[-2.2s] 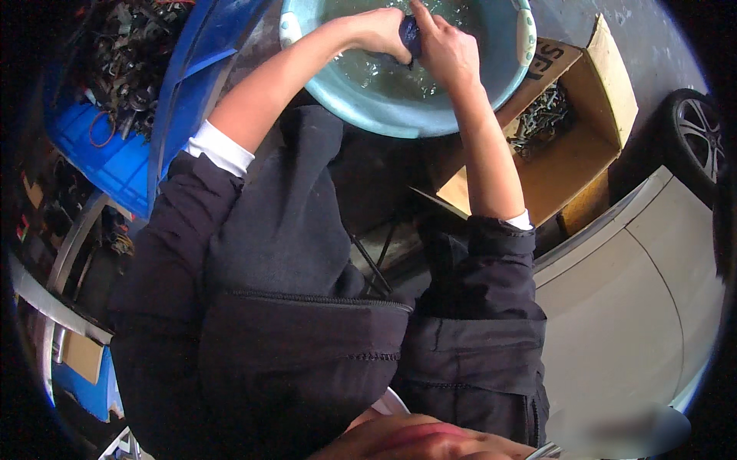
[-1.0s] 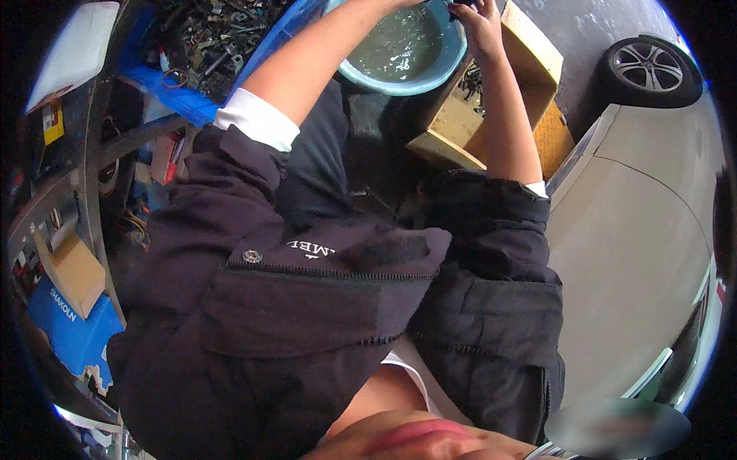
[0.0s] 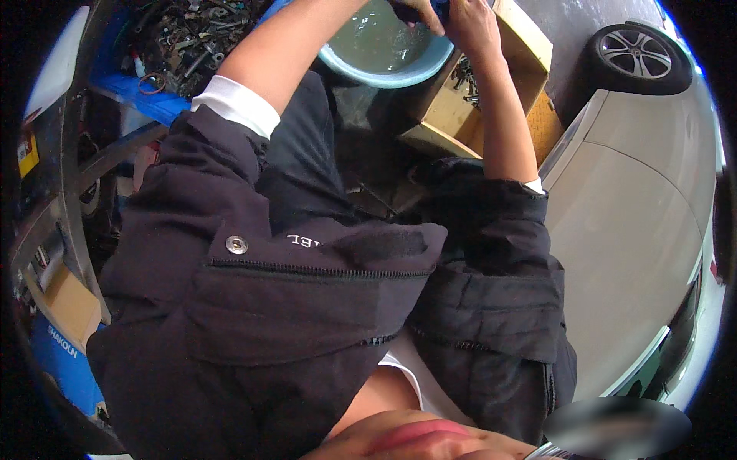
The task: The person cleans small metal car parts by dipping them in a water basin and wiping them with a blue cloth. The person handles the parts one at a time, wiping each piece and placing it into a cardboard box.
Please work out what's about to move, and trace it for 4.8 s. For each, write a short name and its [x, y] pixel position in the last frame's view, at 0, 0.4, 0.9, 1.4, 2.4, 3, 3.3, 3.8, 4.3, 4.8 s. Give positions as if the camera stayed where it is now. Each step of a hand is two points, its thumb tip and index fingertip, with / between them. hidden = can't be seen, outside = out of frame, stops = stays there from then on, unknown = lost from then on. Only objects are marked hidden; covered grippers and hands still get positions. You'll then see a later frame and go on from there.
dark blue cloth: [417, 10] [440, 11] [441, 8] [482, 28] [450, 27] [451, 21] [468, 30] [483, 36] [491, 47] [471, 44]
left hand: [432, 31]/[438, 17] [435, 15]/[437, 1] outside [484, 22]/[510, 19] [441, 33]/[443, 16] [447, 11]/outside [450, 16]/outside [460, 37]/[487, 2] [465, 27]/outside [433, 12]/outside
right hand: [442, 1]/outside [428, 15]/[439, 13] [432, 5]/outside [463, 36]/[467, 20] [447, 35]/[459, 32] [448, 20]/[457, 11] [463, 30]/[474, 14] [480, 40]/[498, 16] [499, 34]/[506, 8] [494, 58]/[495, 32]

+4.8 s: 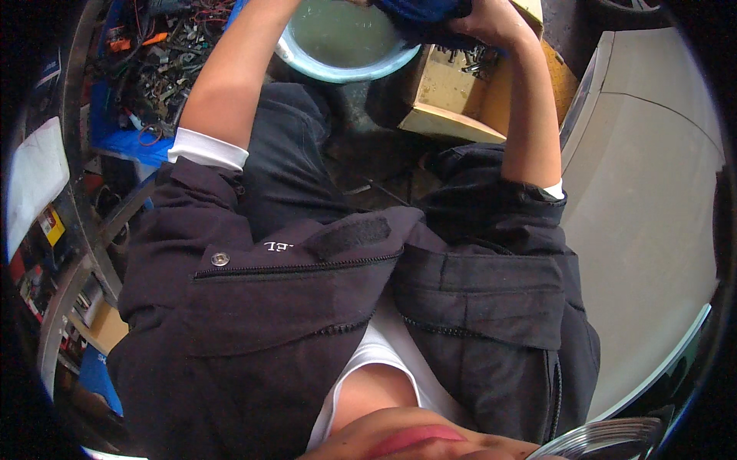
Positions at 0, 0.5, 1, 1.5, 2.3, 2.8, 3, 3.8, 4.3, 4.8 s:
dark blue cloth: [424, 14] outside outside [414, 35] outside outside outside [416, 26] [440, 45] [424, 9]
left hand: outside outside outside [424, 57]/[432, 35] outside outside [419, 6]/outside [401, 35]/[400, 12] [426, 7]/[435, 1] [399, 2]/outside
right hand: [453, 20]/outside outside [425, 25]/outside [443, 16]/[441, 6] [398, 3]/outside [401, 10]/outside [404, 16]/outside [414, 30]/outside [427, 35]/[423, 35] [416, 21]/outside

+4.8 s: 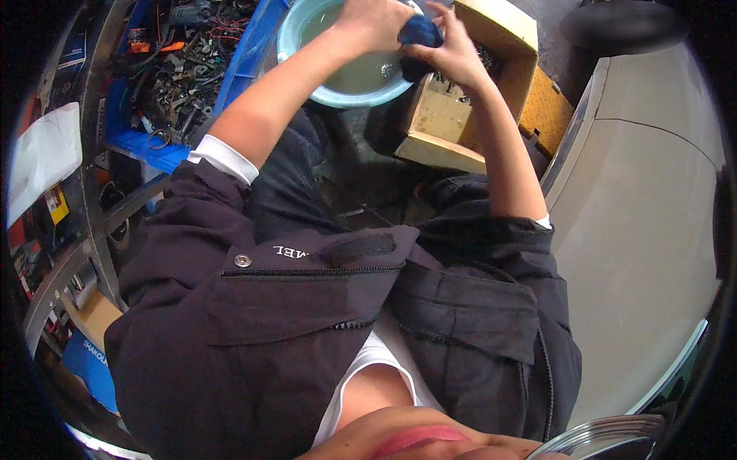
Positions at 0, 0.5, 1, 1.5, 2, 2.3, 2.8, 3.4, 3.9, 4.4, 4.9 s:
dark blue cloth: [419, 38] [405, 45] [411, 64] [414, 28] [432, 17] [433, 25] [488, 71] [491, 87] [505, 87] [531, 99] [528, 86]
left hand: [396, 31]/[400, 19] [380, 56]/[386, 46] [402, 43]/[411, 40] [394, 20]/[402, 9] outside outside [476, 73]/[492, 46] [489, 79]/[490, 67] [485, 80]/[495, 51] [509, 112]/[526, 71] [505, 55]/[529, 58]
right hand: [410, 49]/[424, 12] [405, 52]/[416, 26] [406, 80]/[408, 79] [405, 52]/[412, 28] [450, 12]/outside [482, 8]/[476, 7] [509, 43]/[508, 46] [511, 89]/[516, 72] [532, 78]/[538, 74] [588, 91]/[591, 82] [559, 106]/[564, 102]

